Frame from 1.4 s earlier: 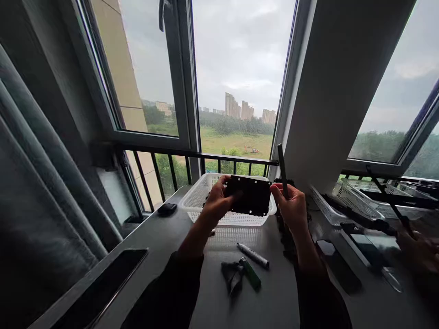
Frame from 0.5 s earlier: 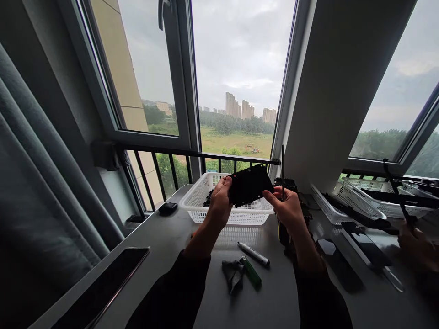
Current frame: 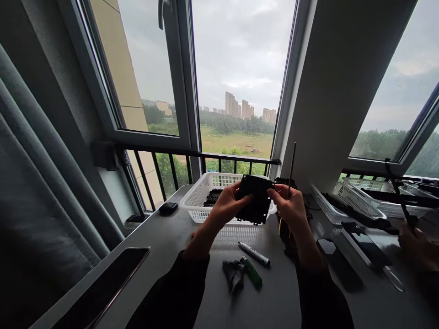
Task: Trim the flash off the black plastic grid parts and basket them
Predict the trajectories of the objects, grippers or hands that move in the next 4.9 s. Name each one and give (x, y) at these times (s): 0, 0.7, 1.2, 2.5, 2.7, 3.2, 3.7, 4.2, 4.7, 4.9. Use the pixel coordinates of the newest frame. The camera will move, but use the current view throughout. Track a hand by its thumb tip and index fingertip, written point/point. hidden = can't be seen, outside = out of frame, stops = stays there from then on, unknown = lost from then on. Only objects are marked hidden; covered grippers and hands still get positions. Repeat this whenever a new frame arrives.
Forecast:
black plastic grid part: (254, 198) (250, 192) (247, 193) (248, 194) (248, 195) (249, 194) (250, 198) (248, 195) stops
flat file with yellow-black handle: (290, 180) (251, 188) (268, 179) (250, 190) (259, 186) (258, 186) (276, 181) (272, 183) (278, 182) (284, 177)
left hand: (256, 197)/(255, 187) (254, 193)/(243, 187) (249, 192)/(236, 186) (252, 193)/(241, 187) (249, 193)/(239, 187) (250, 193)/(239, 186) (250, 197)/(252, 180) (246, 190)/(238, 184) (247, 194)/(241, 182) (248, 192)/(242, 181)
right hand: (267, 188)/(269, 190) (253, 192)/(256, 216) (270, 186)/(269, 201) (255, 194)/(265, 216) (263, 190)/(271, 212) (261, 192)/(266, 214) (268, 185)/(270, 190) (258, 195)/(261, 197) (265, 192)/(269, 196) (280, 182)/(277, 193)

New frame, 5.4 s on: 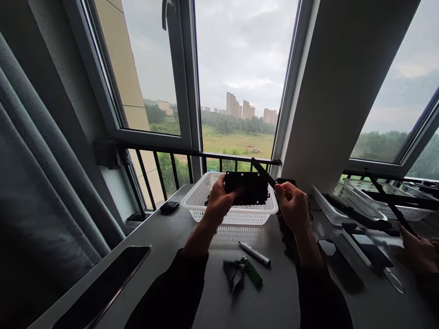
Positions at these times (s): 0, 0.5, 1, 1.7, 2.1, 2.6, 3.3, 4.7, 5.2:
black plastic grid part: (246, 188) (243, 185) (242, 186) (248, 189) (247, 189) (248, 190) (246, 189) (250, 198) (250, 193)
flat file with yellow-black handle: (271, 180) (269, 182) (273, 181) (262, 186) (261, 185) (257, 192) (274, 182) (281, 182) (288, 185)
left hand: (246, 189)/(238, 179) (243, 184)/(232, 175) (243, 186)/(232, 177) (247, 190)/(236, 177) (247, 189)/(237, 178) (248, 191)/(239, 181) (246, 190)/(236, 178) (252, 191)/(240, 178) (238, 176)/(236, 177)
right hand: (274, 186)/(277, 198) (275, 186)/(286, 199) (279, 184)/(289, 199) (270, 186)/(280, 200) (269, 186)/(280, 201) (263, 189)/(275, 203) (281, 185)/(291, 199) (265, 189)/(268, 195) (266, 188)/(268, 192)

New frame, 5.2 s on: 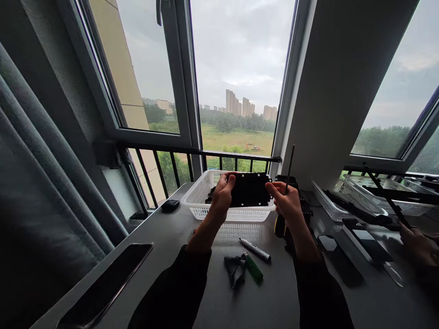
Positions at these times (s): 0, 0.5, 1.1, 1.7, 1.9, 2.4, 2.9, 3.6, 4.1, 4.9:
black plastic grid part: (249, 190) (255, 189) (247, 193) (245, 192) (245, 193) (244, 192) (243, 192) (244, 188) (251, 186) (248, 175)
flat file with yellow-black handle: (287, 182) (292, 183) (258, 181) (248, 189) (256, 183) (259, 184) (256, 184) (264, 183) (284, 185) (278, 178)
left hand: (236, 173)/(235, 175) (249, 189)/(248, 180) (249, 188)/(243, 181) (249, 189)/(242, 183) (247, 187)/(240, 183) (247, 188)/(240, 183) (247, 187)/(240, 183) (244, 187)/(230, 183) (240, 177)/(241, 179) (236, 174)/(234, 172)
right hand: (265, 184)/(267, 189) (271, 182)/(276, 192) (261, 185)/(263, 208) (253, 190)/(261, 211) (261, 187)/(266, 207) (261, 188)/(269, 209) (260, 189)/(268, 211) (262, 188)/(257, 192) (267, 187)/(270, 181) (278, 181)/(284, 203)

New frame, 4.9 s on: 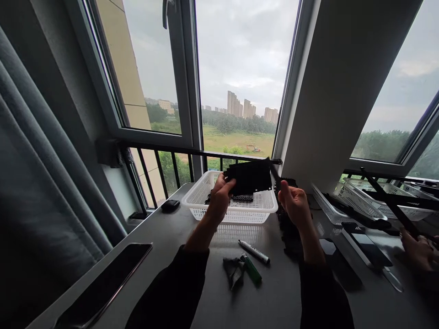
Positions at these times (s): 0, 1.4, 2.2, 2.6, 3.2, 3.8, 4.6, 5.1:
black plastic grid part: (249, 177) (246, 180) (250, 184) (253, 179) (257, 178) (246, 183) (242, 191) (242, 194)
flat file with yellow-black handle: (279, 181) (268, 187) (276, 183) (280, 182) (267, 193) (262, 195) (273, 186) (257, 200)
left hand: (237, 175)/(235, 174) (240, 178)/(231, 174) (245, 184)/(240, 177) (249, 184)/(237, 180) (265, 205)/(261, 191) (252, 199)/(237, 160) (243, 192)/(222, 176) (241, 192)/(221, 179)
right hand: (279, 184)/(284, 205) (273, 190)/(283, 208) (264, 192)/(273, 197) (265, 187)/(274, 193) (252, 195)/(253, 186) (248, 212)/(245, 191) (281, 186)/(274, 203) (264, 200)/(275, 213)

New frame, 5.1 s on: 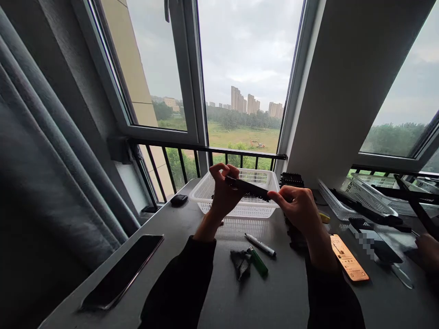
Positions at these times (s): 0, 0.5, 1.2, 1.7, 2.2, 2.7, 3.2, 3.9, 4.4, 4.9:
black plastic grid part: (248, 188) (249, 187) (252, 186) (251, 188) (254, 189) (250, 187) (259, 195) (259, 185) (259, 184) (252, 180)
flat file with yellow-black handle: (263, 194) (267, 191) (271, 191) (265, 194) (266, 192) (284, 182) (282, 180) (296, 187) (300, 180) (280, 182)
left hand: (246, 186)/(227, 173) (249, 183)/(225, 173) (250, 185)/(229, 174) (250, 187)/(230, 173) (252, 189)/(234, 174) (250, 187)/(229, 172) (259, 192)/(244, 179) (254, 188)/(247, 178) (256, 181)/(246, 169) (249, 183)/(246, 175)
right hand: (270, 194)/(281, 207) (273, 192)/(285, 206) (277, 190)/(287, 205) (272, 194)/(287, 209) (272, 194)/(283, 207) (282, 188)/(290, 201) (267, 193)/(277, 196) (276, 185)/(276, 179) (278, 181)/(279, 178) (284, 185)/(299, 203)

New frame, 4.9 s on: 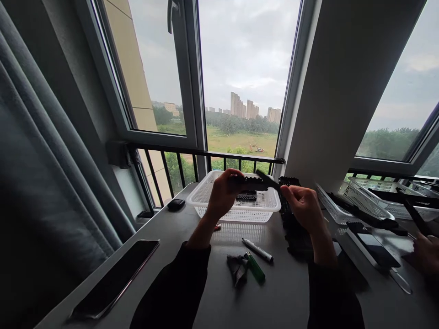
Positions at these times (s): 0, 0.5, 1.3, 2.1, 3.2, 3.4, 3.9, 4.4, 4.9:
black plastic grid part: (248, 184) (251, 187) (253, 190) (255, 212) (239, 227) (239, 227) (234, 226) (232, 222) (246, 232)
flat file with yellow-black handle: (276, 186) (269, 192) (273, 196) (301, 250) (280, 259) (279, 260) (283, 274) (283, 274) hidden
small dark flush cutters: (238, 268) (238, 268) (238, 268) (238, 268) (238, 268) (238, 268) (237, 262) (259, 226) (262, 221)
left hand: (246, 187)/(243, 179) (246, 187)/(243, 183) (248, 190)/(245, 185) (247, 206)/(245, 193) (228, 218)/(244, 204) (228, 218)/(244, 204) (223, 216)/(242, 203) (222, 212)/(238, 202) (236, 214)/(254, 214)
right hand: (279, 189)/(294, 206) (274, 193)/(286, 207) (276, 196)/(292, 210) (270, 225)/(266, 228) (279, 256)/(277, 251) (282, 256)/(278, 251) (238, 268)/(239, 263) (262, 224)/(264, 220) (264, 225)/(259, 212)

